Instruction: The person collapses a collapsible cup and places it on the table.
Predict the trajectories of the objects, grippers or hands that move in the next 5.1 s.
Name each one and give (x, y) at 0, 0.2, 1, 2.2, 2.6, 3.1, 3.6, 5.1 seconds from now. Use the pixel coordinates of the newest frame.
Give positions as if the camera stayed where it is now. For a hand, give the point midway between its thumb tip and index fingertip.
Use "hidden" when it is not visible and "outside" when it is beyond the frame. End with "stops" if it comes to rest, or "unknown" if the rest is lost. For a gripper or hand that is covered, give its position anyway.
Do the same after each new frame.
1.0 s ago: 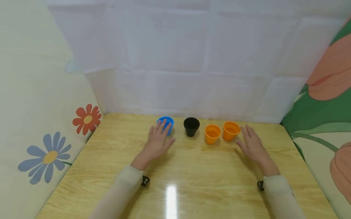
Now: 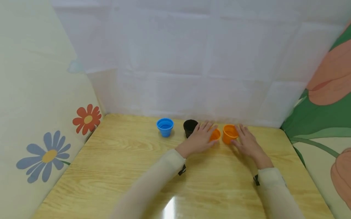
orange collapsible cup: (230, 134) (230, 134) (232, 134) (205, 154) (199, 162) (198, 165) (197, 161) (195, 161)
right hand: (222, 132) (221, 132) (222, 131) (200, 148) (192, 155) (191, 158) (191, 154) (191, 154)

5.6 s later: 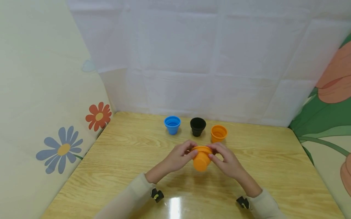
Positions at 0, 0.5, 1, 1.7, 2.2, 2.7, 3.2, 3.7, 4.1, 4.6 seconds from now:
left hand: (187, 149) (190, 150) (185, 144) (192, 154) (189, 146) (186, 143) (188, 145) (188, 147) (188, 148) (186, 149)

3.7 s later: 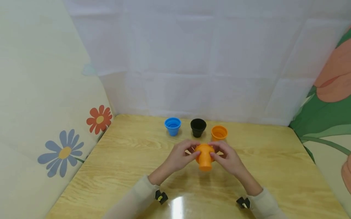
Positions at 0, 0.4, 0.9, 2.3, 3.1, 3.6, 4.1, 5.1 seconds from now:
orange collapsible cup: (205, 156) (205, 157) (204, 157) (203, 158) (201, 163) (201, 162) (202, 162) (203, 159)
left hand: (189, 148) (189, 149) (187, 150) (188, 149) (187, 157) stops
right hand: (198, 148) (198, 148) (197, 150) (196, 150) (192, 156) (192, 156) (193, 155) (194, 153)

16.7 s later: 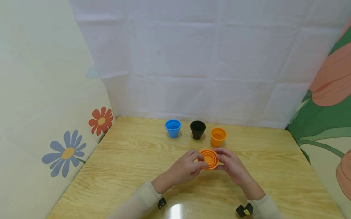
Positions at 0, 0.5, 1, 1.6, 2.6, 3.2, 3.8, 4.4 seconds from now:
orange collapsible cup: (208, 159) (210, 158) (212, 157) (215, 155) (226, 156) (232, 158) (236, 159) (237, 159)
left hand: (193, 166) (191, 155) (191, 148) (198, 150) (208, 152) (214, 153) (217, 155) (214, 157)
right hand: (202, 152) (204, 151) (206, 149) (210, 148) (220, 149) (225, 151) (229, 152) (230, 152)

